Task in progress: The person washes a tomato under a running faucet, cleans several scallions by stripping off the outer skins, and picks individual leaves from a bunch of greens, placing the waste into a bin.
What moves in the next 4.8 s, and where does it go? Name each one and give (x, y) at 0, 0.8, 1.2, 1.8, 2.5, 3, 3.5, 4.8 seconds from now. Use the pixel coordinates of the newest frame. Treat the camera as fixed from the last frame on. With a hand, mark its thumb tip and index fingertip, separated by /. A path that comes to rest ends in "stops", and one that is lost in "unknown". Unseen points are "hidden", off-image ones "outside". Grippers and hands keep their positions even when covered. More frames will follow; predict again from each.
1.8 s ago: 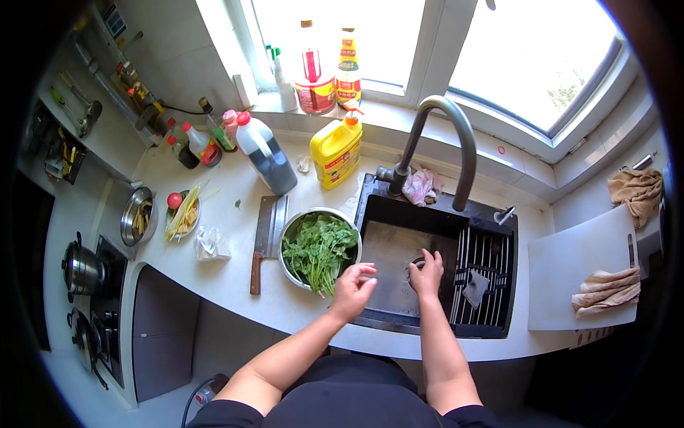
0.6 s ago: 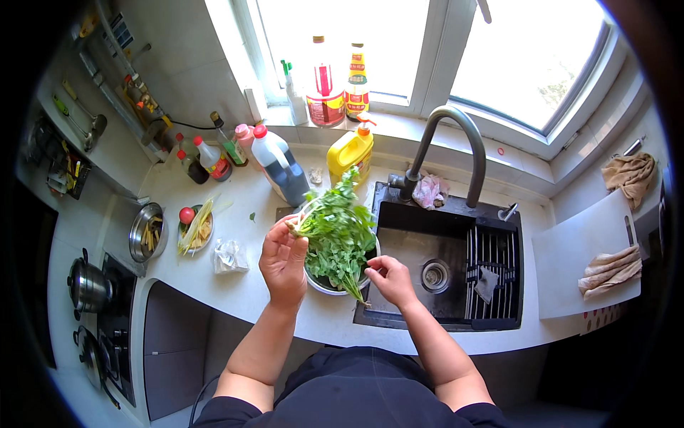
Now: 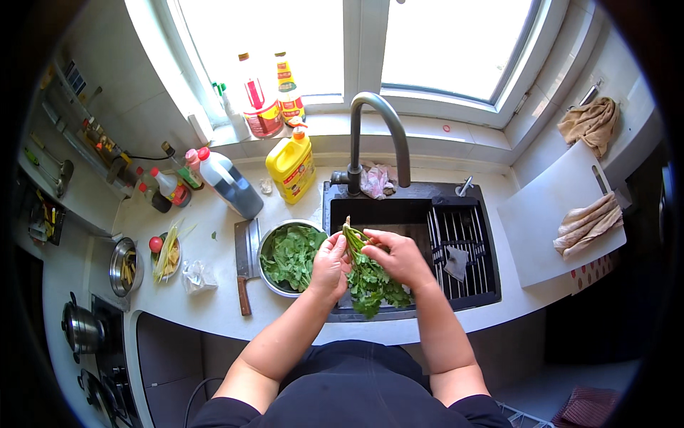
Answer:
bunch of leafy greens: (369, 273) (357, 265) (360, 279) (357, 280) (356, 280) (352, 288) (346, 293) (356, 284)
left hand: (338, 236)/(346, 232) (360, 248)/(362, 236) (370, 256)/(380, 249) (366, 248)/(376, 246) (364, 246)/(367, 240) (365, 250)/(366, 249) (365, 252)/(362, 247) (334, 237)/(354, 237)
right hand: (369, 247)/(370, 235) (377, 247)/(374, 231) (380, 243)/(378, 241) (376, 236)/(375, 232) (375, 239)/(374, 242) (374, 243)/(373, 240) (373, 246)/(376, 244) (392, 249)/(387, 250)

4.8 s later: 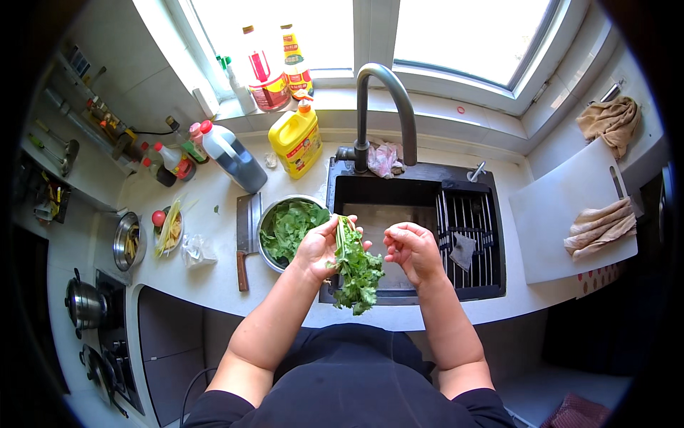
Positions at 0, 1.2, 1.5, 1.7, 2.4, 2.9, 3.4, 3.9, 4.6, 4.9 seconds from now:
bunch of leafy greens: (354, 265) (339, 262) (350, 271) (347, 264) (389, 330) outside outside outside (356, 416) (361, 422)
left hand: (333, 215)/(354, 216) (347, 222)/(347, 215) (343, 219)/(346, 224) (322, 216)/(329, 221) (413, 300)/(432, 305) (423, 414)/outside outside outside (369, 422)/(369, 419) outside/(374, 425)
right hand: (393, 231)/(387, 232) (376, 254)/(375, 257) (389, 246)/(387, 248) (403, 248)/(402, 250) (430, 364)/(433, 355) outside outside outside (365, 420)/(365, 419) (368, 423)/(366, 424)

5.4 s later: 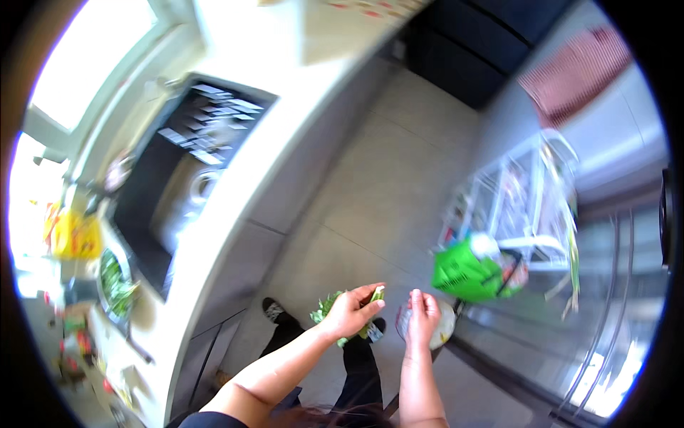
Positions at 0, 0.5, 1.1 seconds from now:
bunch of leafy greens: (344, 310) (127, 330) (73, 294)
second bunch of leafy greens: (119, 289) (119, 289) (73, 271)
left hand: (381, 303)/(381, 286) (116, 298)/(120, 297) (76, 282)/(66, 270)
right hand: (416, 292)/(413, 296) (147, 276)/(148, 260) (84, 246)/(87, 248)

